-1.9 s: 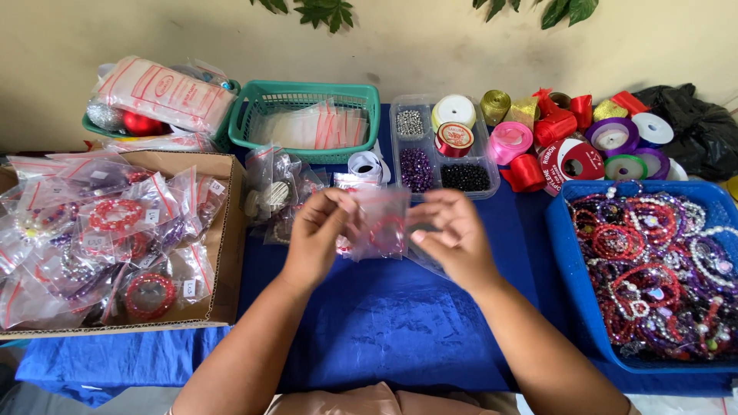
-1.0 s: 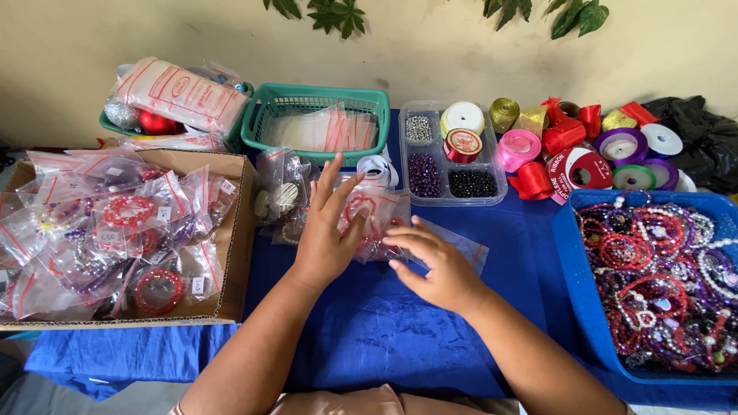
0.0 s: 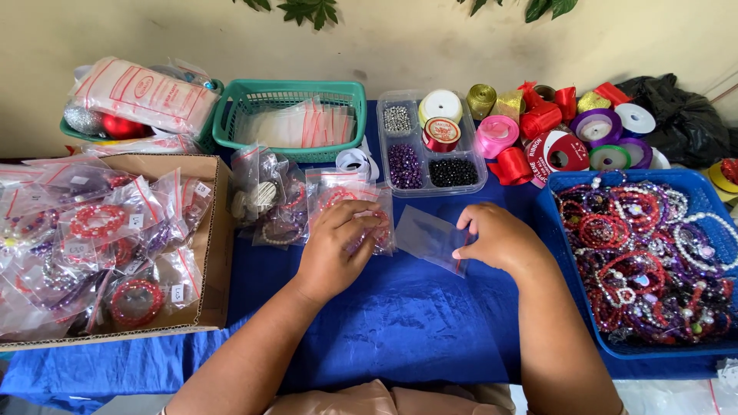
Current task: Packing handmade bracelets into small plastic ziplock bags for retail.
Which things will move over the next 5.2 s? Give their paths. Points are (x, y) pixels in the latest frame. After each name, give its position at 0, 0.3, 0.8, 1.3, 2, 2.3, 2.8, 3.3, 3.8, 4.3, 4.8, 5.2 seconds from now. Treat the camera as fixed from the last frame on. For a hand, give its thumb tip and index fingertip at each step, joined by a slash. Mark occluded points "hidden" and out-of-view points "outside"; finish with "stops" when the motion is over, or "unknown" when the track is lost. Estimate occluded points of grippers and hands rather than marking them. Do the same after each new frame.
small clear ziplock bag: (430, 240) (433, 233) (404, 247) (379, 270) (367, 266) (362, 267) (362, 258) (398, 264) (429, 250) (429, 246) (426, 243) (410, 248)
red beaded bracelet: (602, 232) (602, 232) (602, 232) (602, 232) (602, 232) (602, 232) (602, 232) (602, 232) (602, 232) (595, 229) (580, 206) (463, 219)
left hand: (373, 238)/(379, 225) (374, 239)/(380, 224) (394, 258)/(391, 221) (378, 249)/(388, 219) (377, 237)/(379, 214) (369, 227)/(374, 212) (400, 272)/(391, 210) (397, 264)/(389, 213) stops
right hand: (457, 258)/(465, 230) (453, 237)/(460, 220) (415, 238)/(413, 219) (416, 234)/(409, 213) (401, 245)/(396, 234) (397, 253)/(400, 245) (392, 247)/(397, 240) (402, 253)/(412, 232) (588, 211)/(585, 207) (595, 226)/(595, 217) (587, 203)/(585, 197) (468, 217)/(464, 206)

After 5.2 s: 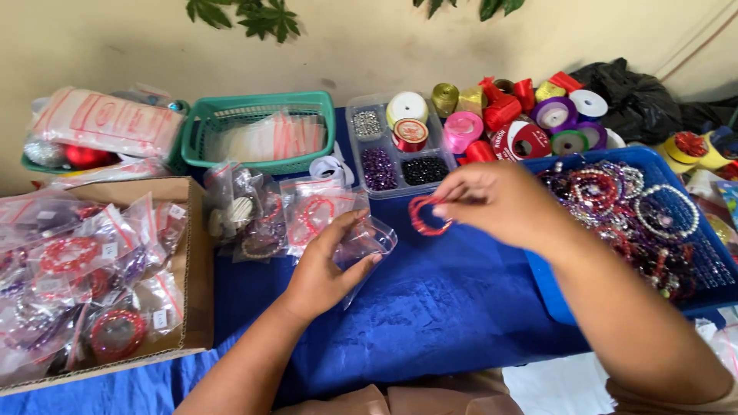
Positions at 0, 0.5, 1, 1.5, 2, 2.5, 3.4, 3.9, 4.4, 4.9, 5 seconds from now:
small clear ziplock bag: (364, 250) (357, 249) (347, 244) (349, 253) (373, 240) (375, 244) (381, 253) (321, 225) stops
red beaded bracelet: (430, 216) (372, 222) (360, 230) (352, 239) (375, 257) (379, 259) (383, 268) (328, 241) (325, 232) (330, 230) (330, 230)
left hand: (376, 261)/(365, 211) (377, 260)/(359, 207) (368, 254)/(344, 197) (364, 248)/(343, 200) (377, 263)/(367, 215) (356, 236)/(358, 234) (364, 245)/(362, 240) (292, 204)/(299, 203) (303, 202)/(295, 184) (344, 232)/(330, 201) (358, 243)/(337, 202)
right hand: (441, 213)/(437, 202) (391, 223)/(397, 214) (385, 229)/(389, 223) (372, 249)/(362, 228) (400, 220)/(400, 207) (388, 236)/(395, 201) (385, 244)/(402, 202) (418, 212)/(434, 184) (346, 284)/(333, 243) (359, 255)/(354, 225) (378, 232)/(374, 205)

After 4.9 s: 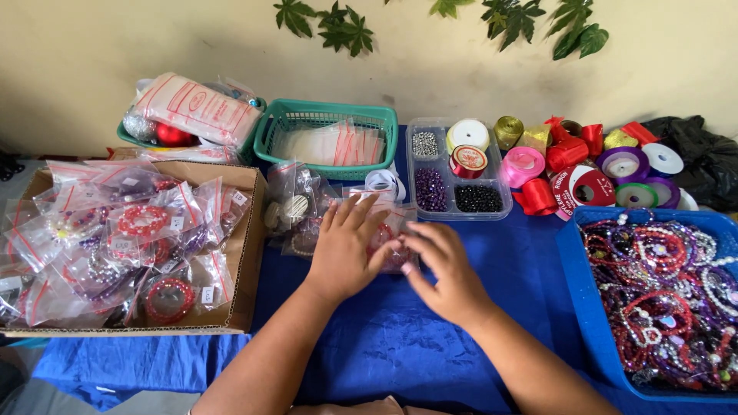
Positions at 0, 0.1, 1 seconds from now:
left hand: (394, 243)/(384, 211) (407, 256)/(391, 213) (401, 285)/(390, 223)
right hand: (405, 268)/(406, 238) (427, 249)/(427, 222) (405, 231)/(412, 222)

